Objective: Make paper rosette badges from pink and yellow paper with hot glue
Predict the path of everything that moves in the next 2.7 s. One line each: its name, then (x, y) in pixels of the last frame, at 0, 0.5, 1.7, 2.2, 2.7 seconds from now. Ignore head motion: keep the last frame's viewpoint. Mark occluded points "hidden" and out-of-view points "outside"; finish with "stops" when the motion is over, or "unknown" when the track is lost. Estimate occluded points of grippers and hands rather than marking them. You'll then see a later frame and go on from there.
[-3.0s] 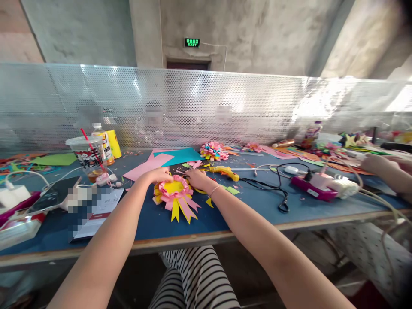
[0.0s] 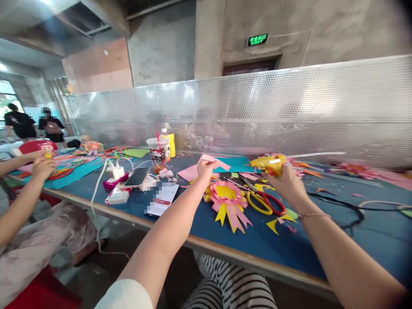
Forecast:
yellow hot glue gun: (270, 163) (262, 166) (261, 166) (263, 164) (267, 168)

